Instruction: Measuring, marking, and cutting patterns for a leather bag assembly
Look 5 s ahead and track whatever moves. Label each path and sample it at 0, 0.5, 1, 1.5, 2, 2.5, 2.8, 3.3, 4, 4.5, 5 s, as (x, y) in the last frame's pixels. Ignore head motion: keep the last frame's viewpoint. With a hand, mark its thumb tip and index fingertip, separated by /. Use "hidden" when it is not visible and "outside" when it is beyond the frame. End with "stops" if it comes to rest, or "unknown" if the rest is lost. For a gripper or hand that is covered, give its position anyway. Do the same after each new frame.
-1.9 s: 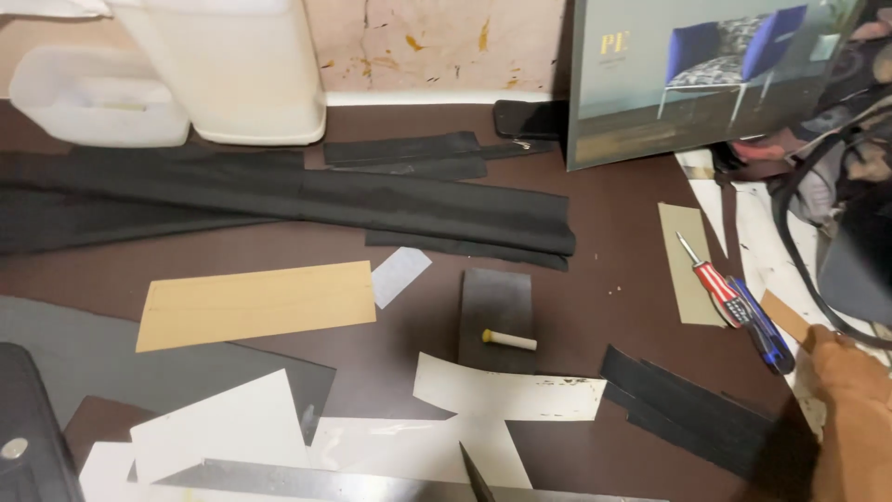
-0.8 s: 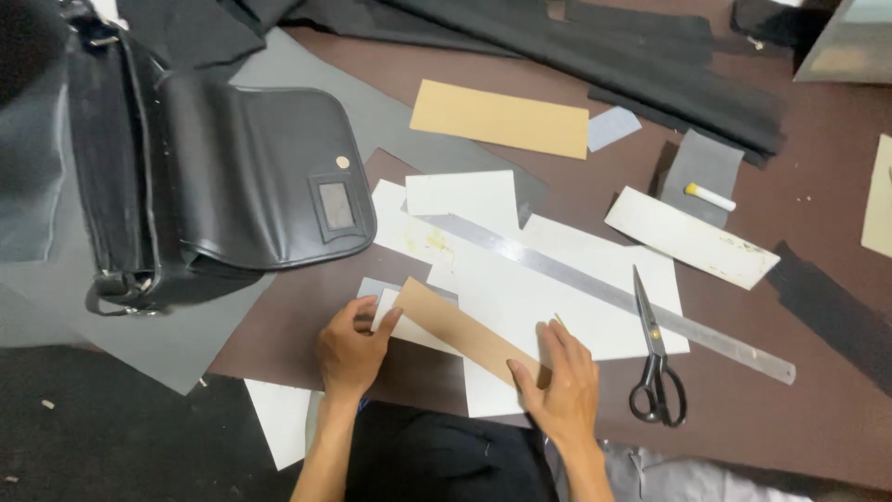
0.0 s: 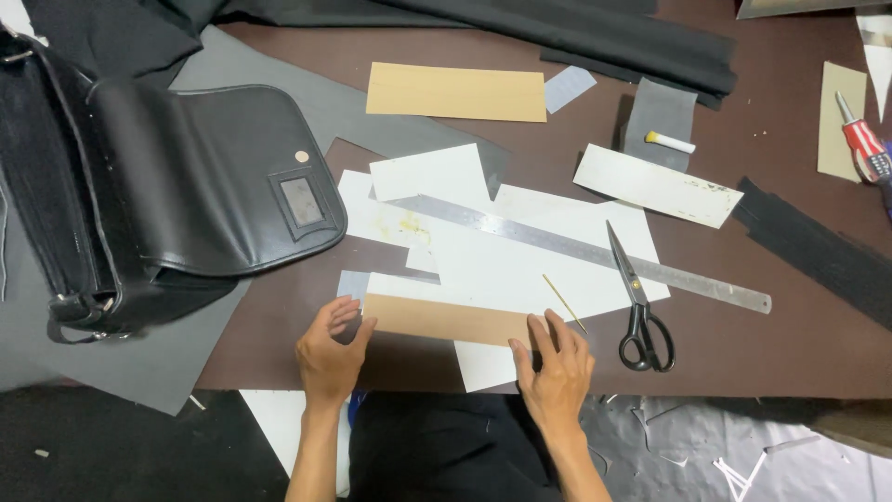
narrow brown cardboard strip: (449, 321) (462, 318) (459, 313) (465, 314) (464, 314) (465, 314) (463, 314) (463, 315) (535, 244) (616, 244) (629, 238)
long white pattern strip: (446, 291) (458, 293) (465, 292) (456, 289) (454, 289) (456, 289) (454, 289) (455, 290) (452, 309) (454, 309) (432, 317)
left hand: (372, 319)/(352, 298) (381, 308)/(359, 295) (380, 302)/(367, 292) (378, 303)/(368, 293) (378, 304)/(367, 295) (378, 304)/(367, 295) (379, 304)/(367, 294) (377, 304)/(366, 298) (365, 305)/(360, 296) (365, 303)/(362, 295) (344, 319)/(336, 309)
right hand: (516, 343)/(531, 321) (531, 350)/(557, 327) (548, 347)/(572, 331) (556, 341)/(578, 327) (553, 341)/(576, 324) (546, 341)/(568, 315) (544, 341)/(565, 316) (542, 342)/(565, 317) (619, 320)/(624, 325) (688, 312)/(720, 306) (436, 179)/(450, 138)

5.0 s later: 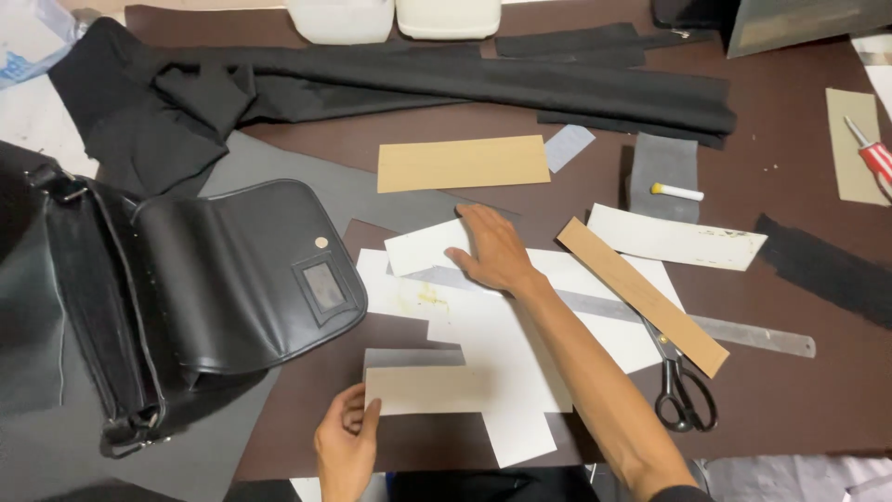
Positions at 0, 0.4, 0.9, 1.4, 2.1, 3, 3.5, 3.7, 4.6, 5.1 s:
long white pattern strip: (460, 389) (434, 406) (404, 373) (391, 257) (430, 218) stops
wide tan cardboard pattern: (464, 163) (464, 163) (464, 163) (469, 120) stops
short white rectangular card: (429, 248) (420, 286) (445, 306) stops
large stained white card sheet: (502, 323) (497, 347) (515, 358) stops
left hand: (374, 401)/(366, 389) (341, 404)/(335, 394) (306, 377)/(300, 364) (303, 247)/(301, 237) (347, 206)/(341, 196) (352, 207)/(356, 186) (441, 260)/(434, 226) stops
right hand: (450, 254)/(460, 212) (436, 288)/(438, 252) (477, 243)/(486, 213) (487, 155)/(483, 147) (511, 226)/(522, 209) (509, 228)/(523, 211) (506, 228)/(521, 212) (506, 229)/(522, 211) (513, 246)/(513, 232) (520, 234)/(522, 223)

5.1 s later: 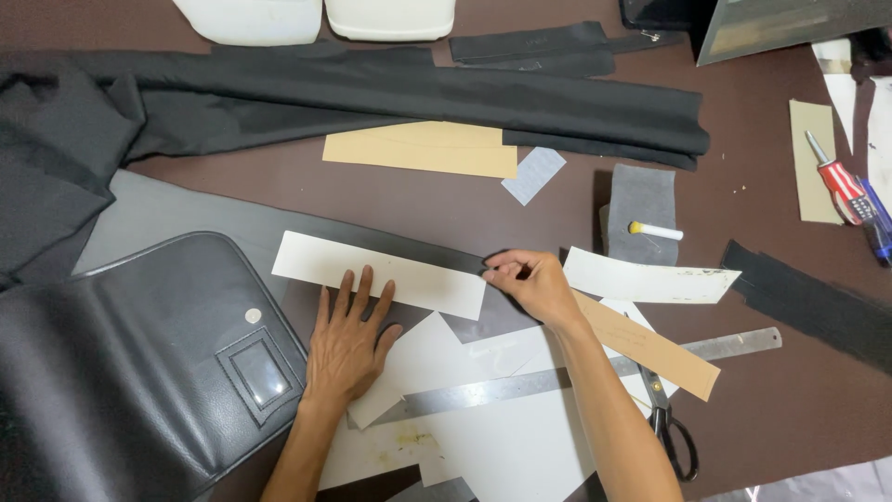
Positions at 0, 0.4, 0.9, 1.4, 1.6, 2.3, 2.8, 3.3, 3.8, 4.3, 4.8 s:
left hand: (399, 325)/(393, 284) (401, 325)/(393, 284) (400, 325)/(393, 283) (388, 299)/(368, 269) (381, 282)/(358, 253) stops

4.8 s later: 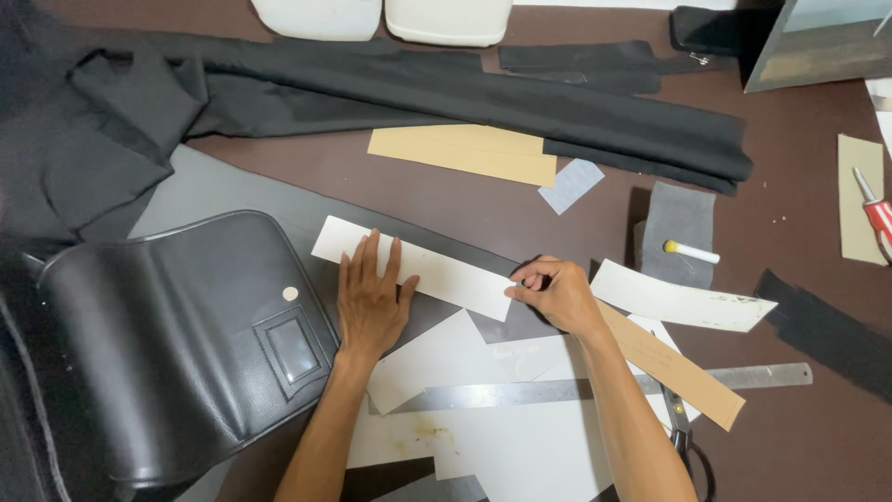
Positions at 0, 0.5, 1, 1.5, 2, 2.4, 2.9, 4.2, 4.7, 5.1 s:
thin gold marking pen refill: hidden hidden hidden hidden (618, 418) (600, 347) (299, 210) (320, 195) (326, 202) (373, 226)
left hand: (417, 276)/(399, 242) (415, 276)/(395, 242) (429, 283)/(379, 242) (434, 284)/(371, 241) (435, 283)/(364, 243) (435, 283)/(365, 239) (437, 289)/(362, 241) (430, 281)/(363, 239) (431, 284)/(363, 239) (435, 287)/(366, 239)
right hand: (511, 298)/(513, 283) (510, 301)/(511, 286) (511, 299)/(513, 284) (601, 386)/(597, 370) (650, 440)/(645, 426) (599, 346)/(596, 348) (298, 233)/(302, 227) (319, 203)/(326, 203) (326, 207)/(331, 206) (376, 227)/(376, 229)

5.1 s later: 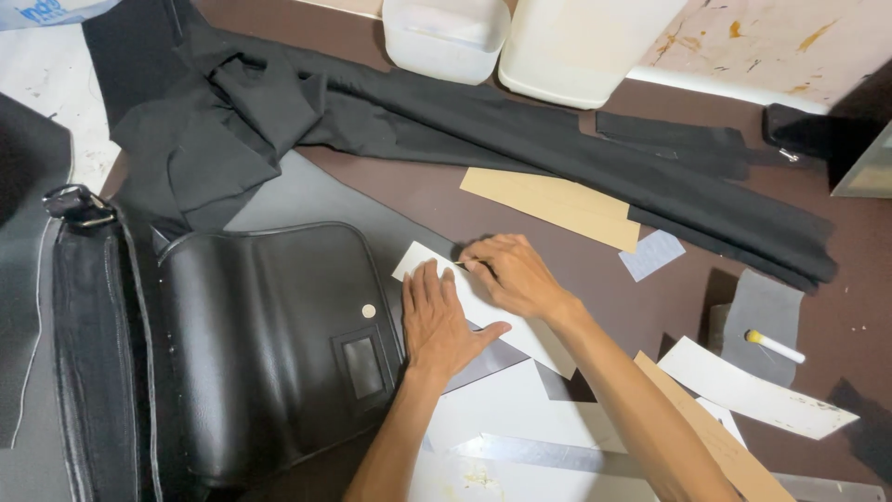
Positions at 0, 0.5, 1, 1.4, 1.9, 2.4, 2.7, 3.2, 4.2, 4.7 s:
long white pattern strip: (486, 310) (484, 307) (482, 306) (497, 309) (511, 338) (497, 325) (546, 352) (561, 421) stops
thin gold marking pen refill: (464, 262) (572, 321) (629, 350) (546, 292) (550, 317) (553, 337) (619, 399) (643, 464) (660, 458) (668, 455)
black leather bag: (220, 356) (220, 356) (220, 356) (220, 356) (220, 356) (220, 356) (220, 356) (201, 343) (212, 330) (203, 343)
left hand: (507, 332)/(448, 272) (505, 330)/(450, 272) (503, 330)/(449, 274) (509, 322)/(456, 272) (506, 312)/(467, 267) (502, 343)/(467, 297) (463, 380)/(448, 332) (397, 398)/(401, 363) (373, 335)/(362, 308) (372, 337)/(367, 321)
right hand: (468, 264)/(465, 264) (568, 324)/(564, 326) (614, 349)/(609, 351) (559, 293)/(537, 296) (404, 273)/(399, 272) (539, 386)/(548, 337) (606, 407)/(603, 410) (648, 482)/(642, 458) unknown

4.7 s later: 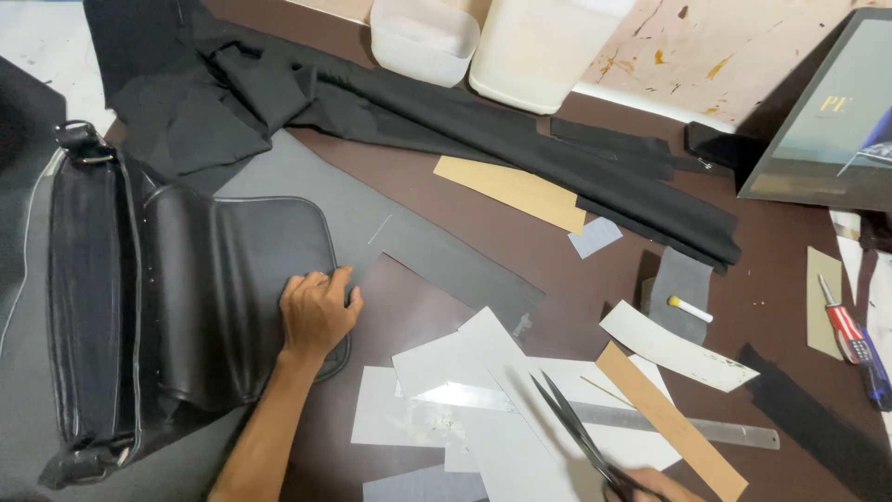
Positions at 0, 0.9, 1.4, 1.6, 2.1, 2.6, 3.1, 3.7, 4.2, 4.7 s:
black-handled scissors: (592, 453) (431, 285) (428, 284) (426, 282) (396, 298) (361, 291) (352, 269) (386, 246) (519, 252) (594, 270)
black leather bag: (188, 300) (195, 300) (194, 297) (194, 297) (197, 305) (197, 305) (192, 303) (198, 306) (200, 313) (209, 332)
dark gray leather strip: hidden hidden hidden hidden hidden hidden hidden (464, 265) (464, 265) (529, 242)
left hand: (352, 294)/(348, 277) (345, 287)/(347, 271) (340, 282)/(345, 272) (342, 282)/(345, 272) (340, 287)/(340, 270) (342, 285)/(334, 268) (332, 285)/(325, 269) (341, 286)/(334, 274) (364, 295)/(345, 269) (403, 417)/(394, 387)
right hand: (572, 448)/(585, 470) (438, 306)/(467, 317) (436, 310)/(464, 317) (434, 310)/(465, 313) (395, 316)/(419, 336) (348, 302)/(350, 334) (338, 274)/(318, 323) (369, 250)/(354, 283) (517, 305)/(539, 288) (564, 297)/(583, 298)

